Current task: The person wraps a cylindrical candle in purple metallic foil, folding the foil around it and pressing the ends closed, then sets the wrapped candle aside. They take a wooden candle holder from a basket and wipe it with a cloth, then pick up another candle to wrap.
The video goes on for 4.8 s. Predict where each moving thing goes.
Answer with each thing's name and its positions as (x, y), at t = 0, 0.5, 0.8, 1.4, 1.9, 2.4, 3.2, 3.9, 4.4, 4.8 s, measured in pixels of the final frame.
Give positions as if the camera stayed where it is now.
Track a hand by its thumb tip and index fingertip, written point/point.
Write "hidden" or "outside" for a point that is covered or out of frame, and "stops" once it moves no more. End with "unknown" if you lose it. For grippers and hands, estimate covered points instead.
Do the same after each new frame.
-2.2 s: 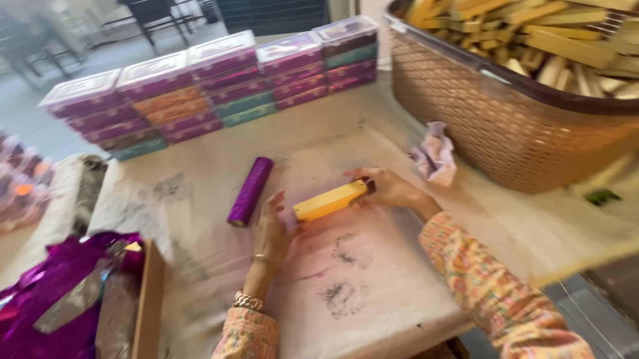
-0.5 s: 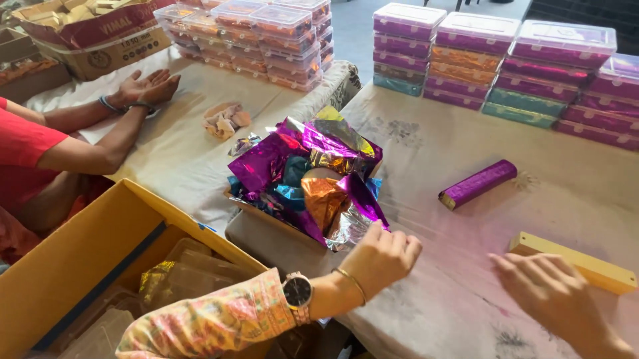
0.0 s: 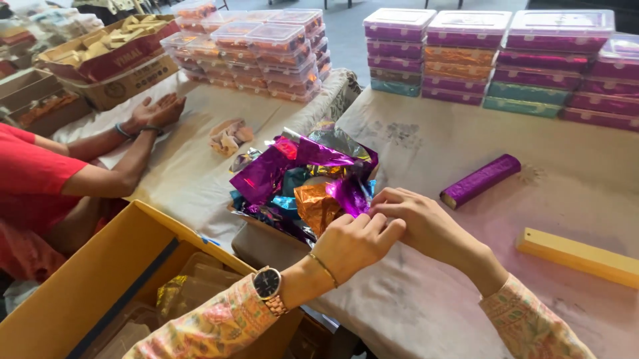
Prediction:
purple and silver foil sheet: hidden hidden (301, 151) (418, 154) outside (600, 245) (626, 239) (630, 246) (599, 232) (571, 217)
left hand: (384, 227)/(388, 225) (293, 166)/(288, 157) (285, 167)/(272, 159) (427, 168)/(421, 161) outside (537, 203)/(542, 196) (575, 240)/(574, 183) (530, 250)/(544, 178) (516, 186)/(508, 166) (626, 298)/outside
right hand: (386, 229)/(368, 209) (387, 221)/(386, 208) (396, 212)/(388, 178) (443, 206)/(474, 132) outside outside outside outside outside outside

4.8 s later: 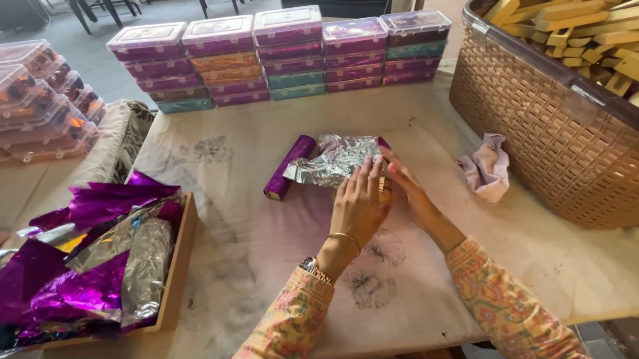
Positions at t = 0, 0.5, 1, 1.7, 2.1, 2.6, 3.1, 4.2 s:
yellow stick-shaped candle: (364, 195) (366, 195) (396, 178) (358, 182) (370, 175) (365, 180) (415, 152) (368, 206)
purple and silver foil sheet: (337, 163) (335, 172) (328, 186) (333, 182) (356, 190) (355, 197) (358, 192) (355, 186)
left hand: (388, 203)/(377, 158) (337, 176)/(340, 154) (360, 191)/(361, 189) (373, 220)/(379, 205) (368, 222)/(351, 188) (369, 224)/(347, 180) (358, 220)/(335, 182) (356, 224)/(336, 174)
right hand: (392, 162)/(380, 144) (383, 186)/(387, 148) (401, 192)/(408, 173) (371, 196)/(364, 187) (378, 187)/(377, 181) (374, 196)/(384, 178) (415, 155)/(407, 160) (386, 217)/(379, 197)

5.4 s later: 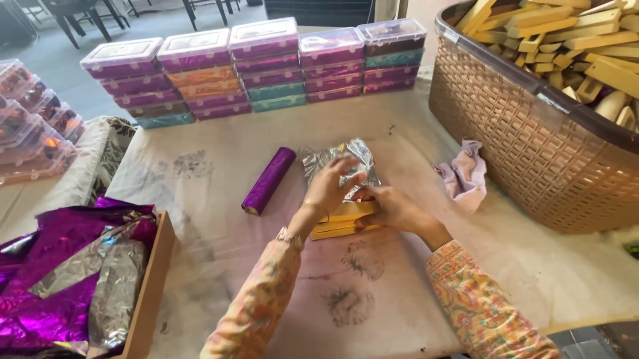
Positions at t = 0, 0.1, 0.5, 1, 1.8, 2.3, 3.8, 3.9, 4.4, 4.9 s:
purple and silver foil sheet: (344, 172) (340, 176) (340, 176) (340, 176) (340, 176) (338, 176) (347, 194) (347, 194) (347, 192) (341, 193)
left hand: (362, 176)/(358, 161) (355, 201)/(357, 185) (335, 230)/(335, 189) (325, 221)/(317, 193) (324, 214)/(315, 198) (333, 231)/(327, 196) (319, 204)/(319, 198) (312, 201)/(312, 194) (341, 218)/(333, 203) (340, 220)/(334, 204)
right hand: (358, 226)/(356, 198) (357, 228)/(356, 199) (370, 222)/(364, 197) (372, 210)/(370, 189) (373, 211)/(371, 186) (374, 214)/(369, 182) (376, 196)/(379, 200) (376, 197)/(379, 200) (376, 190)/(374, 192) (352, 203)/(354, 188)

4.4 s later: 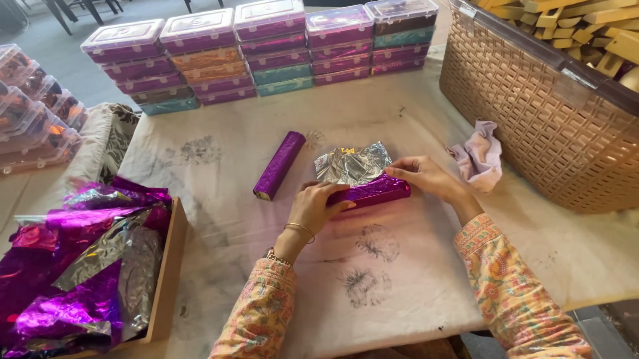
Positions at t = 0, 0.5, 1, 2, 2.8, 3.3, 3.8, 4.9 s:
left hand: (354, 203)/(346, 187) (353, 204)/(346, 188) (352, 203)/(342, 186) (345, 211)/(341, 178) (345, 210)/(331, 192) (331, 183)/(325, 184) (334, 184)/(306, 165) (336, 187)/(320, 165)
right hand: (388, 174)/(386, 177) (366, 187)/(367, 171) (385, 200)/(377, 182) (381, 191)/(380, 172) (388, 205)/(390, 178) (389, 206)/(388, 180) (388, 205)/(389, 179) (385, 181)/(389, 144)

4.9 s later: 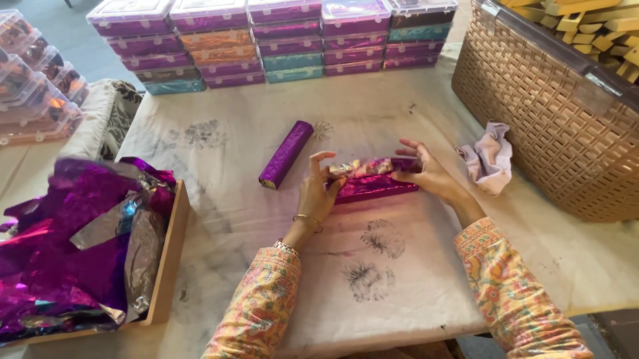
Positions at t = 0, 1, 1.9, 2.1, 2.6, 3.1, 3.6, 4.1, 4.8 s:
yellow stick-shaped candle: (372, 184) (370, 187) (366, 188) (365, 187) (365, 187) (368, 185) (365, 186) (365, 174) (362, 166)
purple and silver foil sheet: (371, 178) (370, 186) (366, 187) (365, 186) (367, 186) (370, 184) (367, 185) (368, 173) (364, 165)
left hand: (345, 178)/(330, 155) (339, 182)/(341, 158) (348, 186)/(345, 183) (346, 184)/(343, 181) (343, 185)/(349, 180) (350, 188)/(347, 187) (355, 193)/(344, 187) (345, 193)/(340, 171) (348, 187)/(336, 169)
right hand: (394, 176)/(400, 139) (400, 195)/(390, 173) (399, 182)/(393, 171) (395, 177)/(391, 168) (394, 175)/(392, 168) (390, 178)/(393, 170) (390, 177)/(389, 171) (408, 150)/(407, 140) (406, 157)/(406, 150)

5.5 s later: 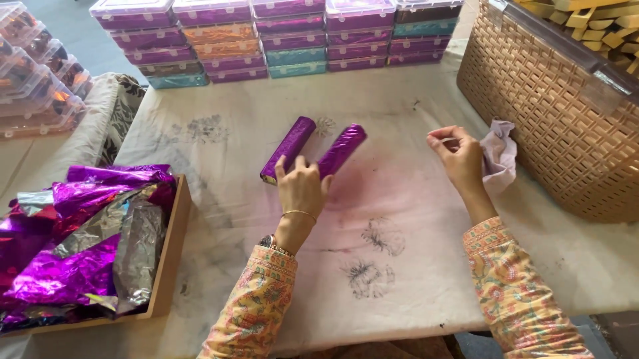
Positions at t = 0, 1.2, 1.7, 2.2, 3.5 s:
yellow stick-shaped candle: (337, 154) (304, 151) (302, 152) (298, 151) (324, 103)
purple and silver foil sheet: (338, 153) (305, 149) (303, 150) (299, 149) (324, 102)
pale pink cloth: (497, 157) (497, 157) (497, 157) (499, 133) hidden
left hand: (335, 178)/(318, 173) (297, 162)/(284, 158) (289, 159)/(280, 157) (283, 157)/(273, 139) unknown
right hand: (431, 137)/(433, 135) (407, 158)/(405, 152) (405, 161)/(404, 155) (473, 155)/(474, 144) outside

